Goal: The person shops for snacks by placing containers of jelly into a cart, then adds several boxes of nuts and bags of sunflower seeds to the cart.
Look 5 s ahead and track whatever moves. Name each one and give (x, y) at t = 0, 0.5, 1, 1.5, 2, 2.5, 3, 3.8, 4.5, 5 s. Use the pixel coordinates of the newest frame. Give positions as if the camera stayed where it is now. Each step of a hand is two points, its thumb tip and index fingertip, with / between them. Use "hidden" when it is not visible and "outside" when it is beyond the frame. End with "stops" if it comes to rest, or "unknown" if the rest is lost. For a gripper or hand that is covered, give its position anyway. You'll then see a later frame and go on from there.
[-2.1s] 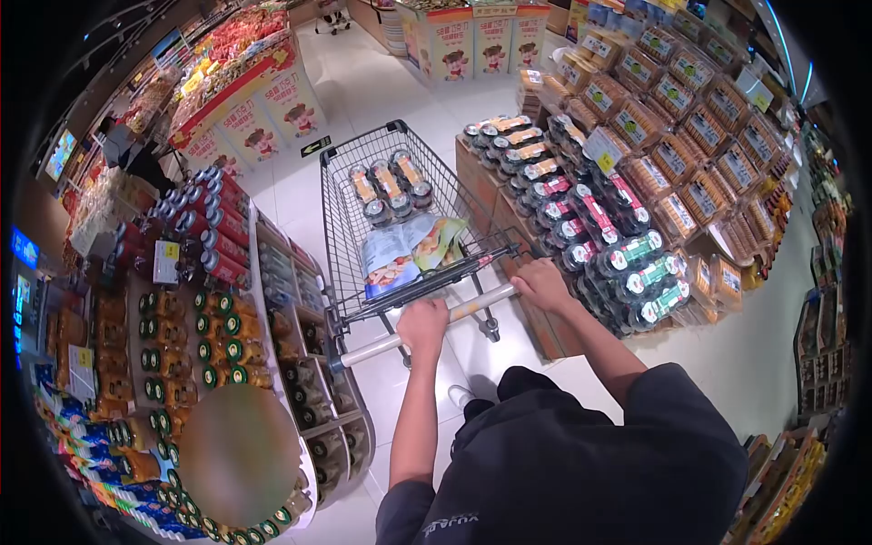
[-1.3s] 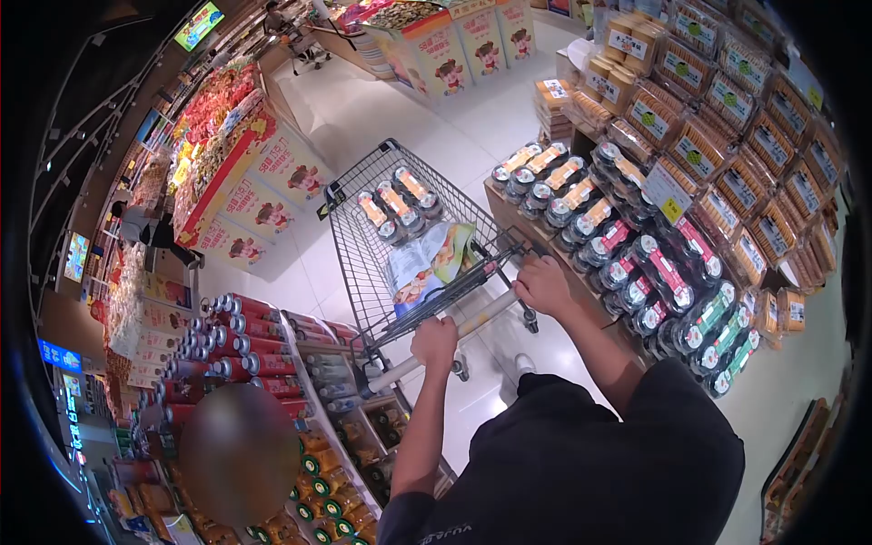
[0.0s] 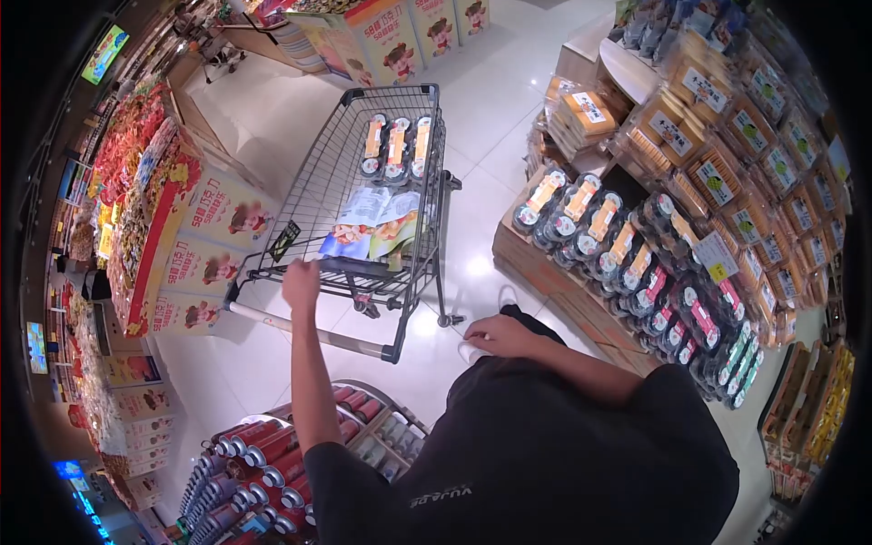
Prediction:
black wire shopping cart: (361, 211) (371, 184) (388, 162) (438, 131) stops
orange-label jelly cup pack: (373, 142) (373, 142) (373, 142) (443, 133) (435, 137) (480, 122) (486, 153) (548, 188) stops
orange-label jelly cup pack: (396, 146) (396, 146) (396, 146) (396, 146) (396, 146) (396, 146) (396, 146) (396, 146) (493, 107) (490, 118)
left hand: (316, 262)/(308, 269) (389, 224)/(388, 237) (375, 222)/(379, 233) (437, 133)/(428, 117) (435, 131)/(428, 130) (468, 113)/(476, 112) (475, 153)/(480, 148) (547, 208)/(530, 190) (489, 119)/(483, 108) (479, 139)/(467, 125)
right hand: (470, 342)/(467, 338) (506, 244)/(501, 245) (525, 211)/(523, 210) (515, 211)/(513, 213) (528, 220)/(525, 222) (534, 211)/(533, 215) (550, 224)/(547, 229) (563, 283)/(560, 286) (547, 265)/(544, 268) (530, 277)/(529, 280)

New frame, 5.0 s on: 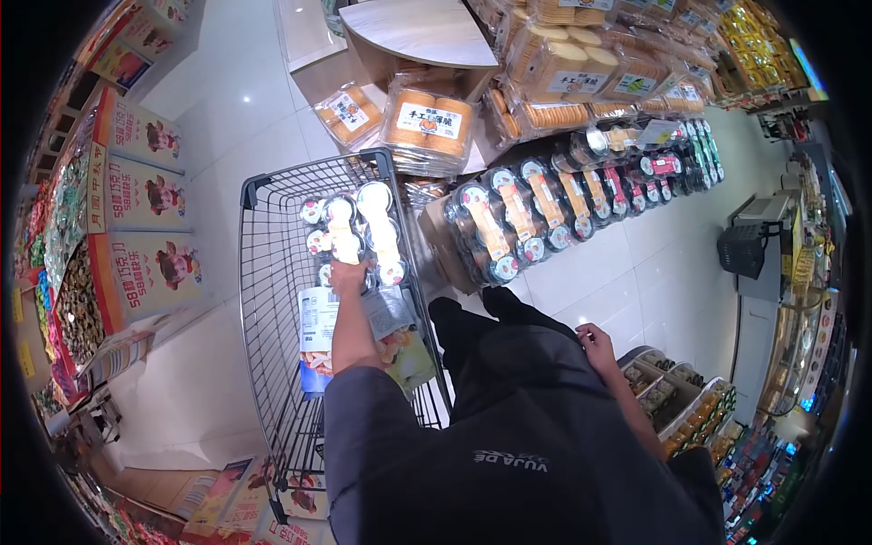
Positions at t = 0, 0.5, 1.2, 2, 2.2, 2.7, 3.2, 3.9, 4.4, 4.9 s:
orange-label jelly cup pack: (343, 234) (351, 272) (534, 180) (516, 173) stops
orange-label jelly cup pack: (381, 232) (381, 232) (381, 232) (378, 223) (378, 223) (377, 223) (372, 245) (543, 221) (540, 207) (533, 210)
left hand: (367, 267)/(336, 267) (364, 311)/(346, 301) (512, 205)/(504, 174) (381, 239)/(353, 236) (404, 238)/(360, 237) (399, 247)/(359, 246) (401, 276)/(354, 242) (548, 244)/(539, 200) (546, 224)/(549, 198) (352, 217)/(354, 222)
right hand: (581, 334)/(578, 331) (566, 302)/(564, 298) (545, 187)/(532, 191) (572, 281)/(565, 283) (567, 307)/(560, 308) (562, 306)/(556, 307) (550, 284)/(543, 281) (552, 234)/(542, 230) (546, 232)/(537, 227) (579, 275)/(573, 276)

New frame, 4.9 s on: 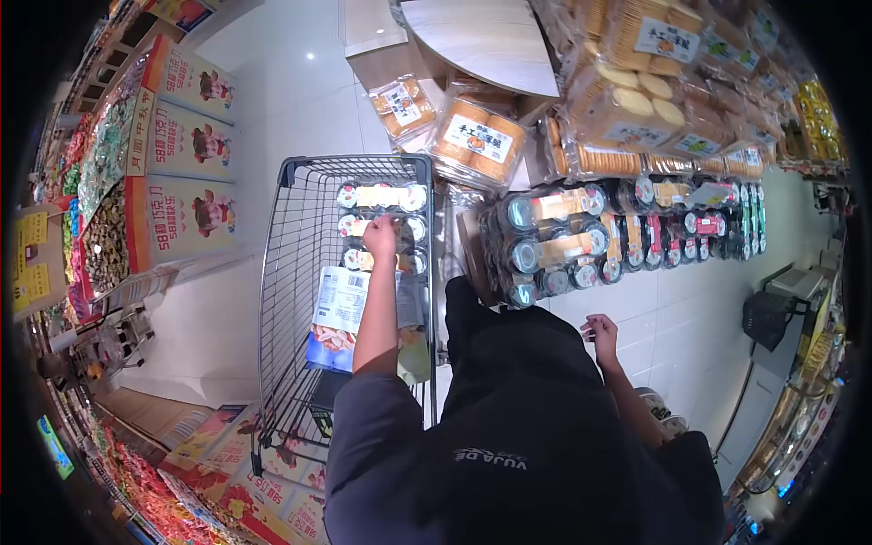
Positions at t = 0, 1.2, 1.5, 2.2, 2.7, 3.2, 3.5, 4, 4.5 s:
orange-label jelly cup pack: (381, 196) (343, 222) (344, 241) (592, 289) (581, 286) (583, 286) (565, 285) stops
left hand: (386, 214)/(388, 219) (327, 230)/(325, 227) (318, 253)/(327, 229) (595, 298)/(584, 265) (572, 300)/(582, 264) (548, 303)/(550, 285) (419, 265)/(421, 264) (382, 220)/(381, 238) (370, 220)/(364, 231)
right hand: (594, 320)/(587, 319) (570, 344)/(567, 340) (561, 323)/(556, 319) (591, 309)/(590, 286) (574, 304)/(563, 289) (577, 279)/(560, 284) (577, 280)/(560, 286) (588, 332)/(587, 337) (576, 360)/(578, 368)

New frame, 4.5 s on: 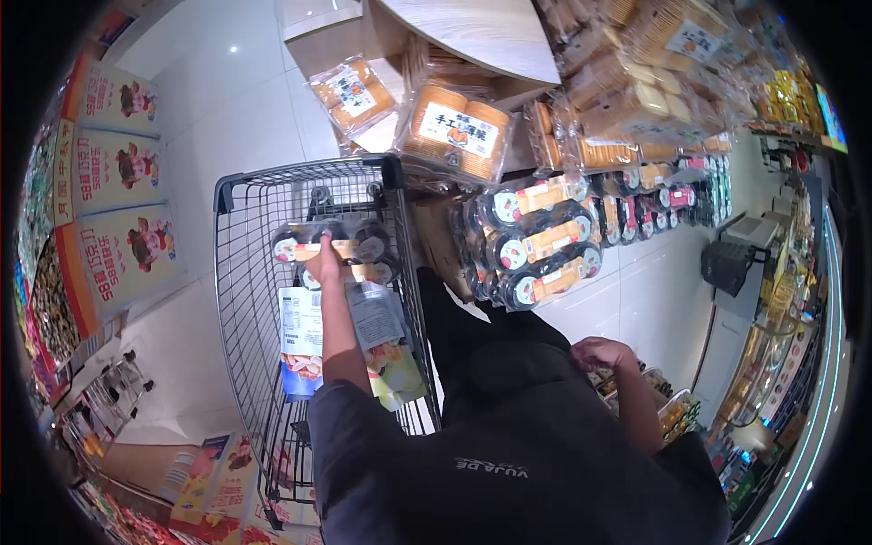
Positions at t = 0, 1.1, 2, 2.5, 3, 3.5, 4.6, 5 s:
orange-label jelly cup pack: (331, 249) (582, 254) (595, 226) (592, 225) (593, 224) (595, 226) (593, 230) (600, 239)
orange-label jelly cup pack: (357, 274) (357, 274) (348, 278) (343, 273) (356, 290) (534, 260) (546, 233) (547, 244)
left hand: (328, 232)/(322, 243) (604, 249)/(572, 248) (352, 278)/(341, 293) (358, 268)/(332, 278) (378, 324)/(329, 289) (565, 278)/(523, 259) (578, 266)/(524, 245) (440, 409)/(397, 423)
right hand: (577, 354)/(579, 361) (594, 274)/(595, 244) (574, 276)/(614, 238) (580, 275)/(608, 231) (583, 267)/(615, 233) (591, 268)/(615, 235) (584, 287)/(609, 236) (606, 275)/(624, 245)

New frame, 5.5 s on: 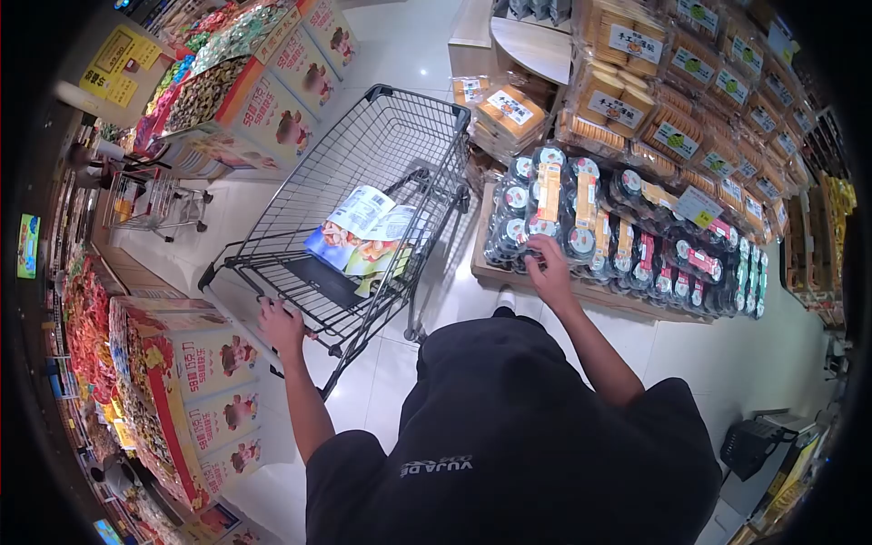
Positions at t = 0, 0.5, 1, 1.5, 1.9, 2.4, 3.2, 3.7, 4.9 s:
black wire shopping cart: (357, 229) (351, 241) (343, 251) (326, 248) (335, 216) (333, 183) (355, 107) (371, 71) (407, 29)
left hand: (292, 315)/(278, 301) (289, 326)/(278, 316) (297, 379)/(278, 354) (296, 357)/(276, 337) (297, 331)/(286, 325) (310, 275)/(301, 268) (298, 141)/(286, 157) (317, 80)/(312, 89) (365, 11)/(354, 27)
right hand: (529, 257)/(530, 244) (407, 300)/(418, 273) (382, 271)/(406, 237) (262, 358)/(249, 339) (279, 389)/(274, 376) (286, 309)/(284, 304) (338, 164)/(355, 159) (362, 89)/(370, 87) (385, 7)/(398, 14)

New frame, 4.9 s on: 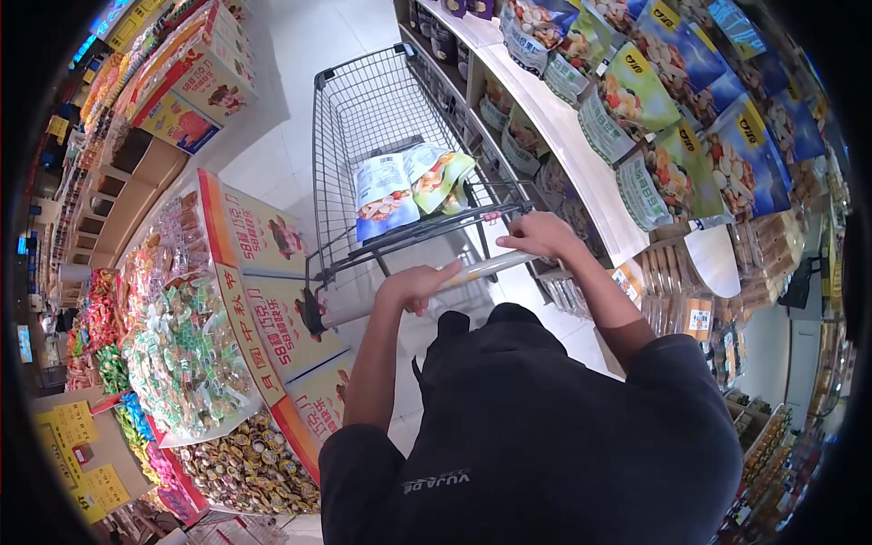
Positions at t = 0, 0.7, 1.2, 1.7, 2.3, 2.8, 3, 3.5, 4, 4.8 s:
black wire shopping cart: (402, 177) (399, 143) (401, 135) (399, 130) (394, 128) (386, 100) stops
green mixed nut bag: (439, 178) (440, 159) (436, 126) (499, 21) (559, 48) stops
blue mixed nut bag: (384, 196) (384, 196) (384, 196) (384, 196) (384, 196) (384, 196) (384, 196) (369, 142) (352, 60) (631, 104)
left hand: (458, 269)/(434, 295) (447, 233)/(416, 245) (423, 200)/(407, 224) (418, 181)/(404, 205) (406, 182)/(393, 198) (368, 124)/(365, 142) (376, 124)/(364, 131) (372, 168)/(369, 167) (332, 57)/(336, 53) (625, 46)/(641, 53)
right hand: (500, 246)/(522, 244) (458, 180)/(447, 173) (436, 128)/(433, 128) outside (568, 23)/(559, 15) (472, 73)/(467, 62) (428, 131)/(425, 119) (427, 119)/(430, 112) (428, 112)/(428, 107) (602, 144)/(620, 148)

